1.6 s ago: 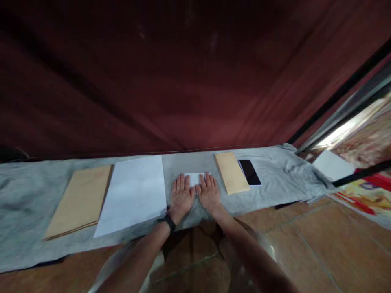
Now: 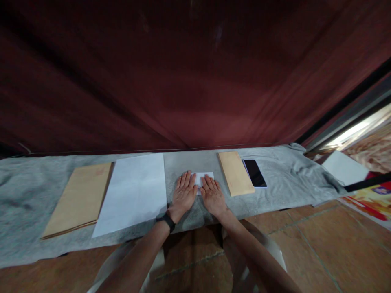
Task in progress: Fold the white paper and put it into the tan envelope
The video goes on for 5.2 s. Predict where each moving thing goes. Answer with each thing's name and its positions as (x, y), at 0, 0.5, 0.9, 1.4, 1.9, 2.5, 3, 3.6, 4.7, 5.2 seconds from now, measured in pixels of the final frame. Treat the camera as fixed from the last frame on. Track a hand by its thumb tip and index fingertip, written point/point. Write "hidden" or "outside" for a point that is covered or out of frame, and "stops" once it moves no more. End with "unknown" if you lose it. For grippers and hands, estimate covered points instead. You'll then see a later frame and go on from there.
left hand: (194, 187)/(195, 176) (198, 190)/(195, 177) (203, 203)/(203, 188) (202, 208)/(205, 194) (195, 194)/(194, 181) (202, 197)/(201, 186) (199, 204)/(204, 191) (190, 190)/(188, 177) (194, 190)/(198, 178) (192, 186)/(188, 174)
right hand: (202, 189)/(202, 179) (207, 185)/(208, 175) (206, 186)/(208, 175) (207, 178)/(204, 171) (212, 176)/(208, 178) (207, 173)/(203, 174) (192, 186)/(192, 176) (202, 189)/(202, 179) (198, 185)/(199, 176) (206, 184)/(209, 174)

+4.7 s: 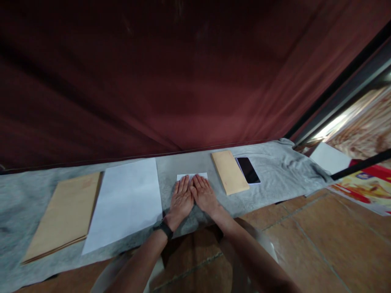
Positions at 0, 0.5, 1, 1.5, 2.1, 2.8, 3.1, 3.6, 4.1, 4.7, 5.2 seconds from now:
left hand: (190, 193)/(193, 180) (187, 189)/(183, 177) (202, 208)/(201, 192) (189, 202)/(189, 191) (185, 192)/(192, 186) unknown
right hand: (193, 188)/(194, 178) (201, 186)/(204, 175) (203, 187)/(205, 176) (201, 191)/(200, 181) (201, 192)/(194, 184) (200, 183)/(199, 185) (199, 192)/(199, 195) (202, 183)/(204, 184) (203, 180)/(209, 183) (209, 184)/(206, 180) (195, 191)/(194, 181)

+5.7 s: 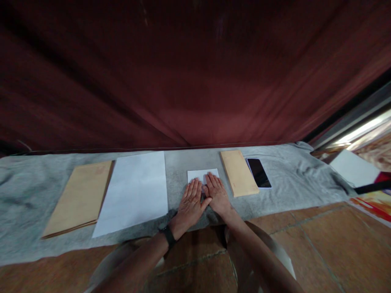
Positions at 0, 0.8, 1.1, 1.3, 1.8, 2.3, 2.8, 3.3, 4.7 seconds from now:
folded white paper: (203, 181) (203, 181) (203, 181) (203, 181) (203, 181) (203, 181) (203, 181) (203, 181) (198, 173)
left hand: (209, 200)/(203, 184) (199, 188)/(192, 175) (197, 188)/(193, 175) (197, 188)/(194, 175) (193, 188)/(192, 175) (207, 207)/(202, 189) (197, 206)/(191, 190) (203, 194)/(203, 183) (183, 174)/(179, 170)
right hand: (206, 187)/(206, 177) (209, 185)/(212, 174) (200, 181)/(201, 172) (205, 181)/(207, 171) (208, 181)/(210, 170) (209, 181)/(211, 170) (209, 181)/(212, 170) (211, 181)/(213, 171) (209, 181)/(210, 185)

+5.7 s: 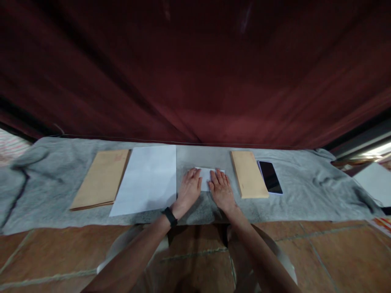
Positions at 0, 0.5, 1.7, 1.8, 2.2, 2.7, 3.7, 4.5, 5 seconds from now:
folded white paper: (210, 180) (212, 180) (212, 180) (208, 180) (209, 181) (208, 166) (215, 172) (214, 170) (217, 173)
left hand: (200, 179)/(202, 172) (209, 182)/(206, 170) (207, 185)/(207, 172) (212, 193)/(216, 182) (208, 194)/(212, 184) (200, 170)/(197, 167) (208, 180)/(205, 182) unknown
right hand: (211, 183)/(212, 173) (213, 184)/(214, 174) (218, 183)/(221, 172) (219, 179)/(219, 170) (220, 176)/(216, 173) (219, 173)/(219, 174) (229, 165)/(226, 169) (223, 167)/(219, 170) (221, 172)/(221, 171)

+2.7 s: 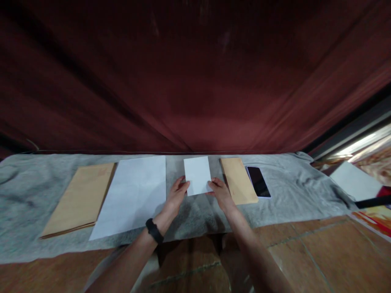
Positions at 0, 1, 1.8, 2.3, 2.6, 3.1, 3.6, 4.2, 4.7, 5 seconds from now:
folded white paper: (198, 176) (205, 181) (204, 180) (207, 182) (199, 174) (204, 188) stops
left hand: (190, 181)/(187, 177) (198, 191)/(196, 193) unknown
right hand: (208, 182)/(209, 183) (217, 173)/(216, 177) (212, 176)/(209, 179) (210, 181)/(210, 179) (214, 175)/(212, 177) (211, 188)/(213, 185) (215, 188)/(217, 176) (199, 197)/(197, 187) (203, 197)/(203, 185) (207, 198)/(208, 186)

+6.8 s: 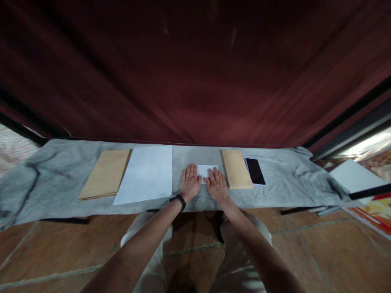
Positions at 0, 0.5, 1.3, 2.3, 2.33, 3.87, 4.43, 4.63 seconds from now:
tan envelope: (107, 173) (107, 173) (107, 173) (107, 173) (107, 173) (108, 172) (75, 178) (79, 176)
left hand: (199, 177)/(196, 167) (196, 180)/(195, 170) (200, 190)/(197, 178) (202, 179)/(196, 169) (202, 179)/(196, 169) (104, 183)/(89, 187) (63, 187)/(52, 195) (60, 184)/(50, 195)

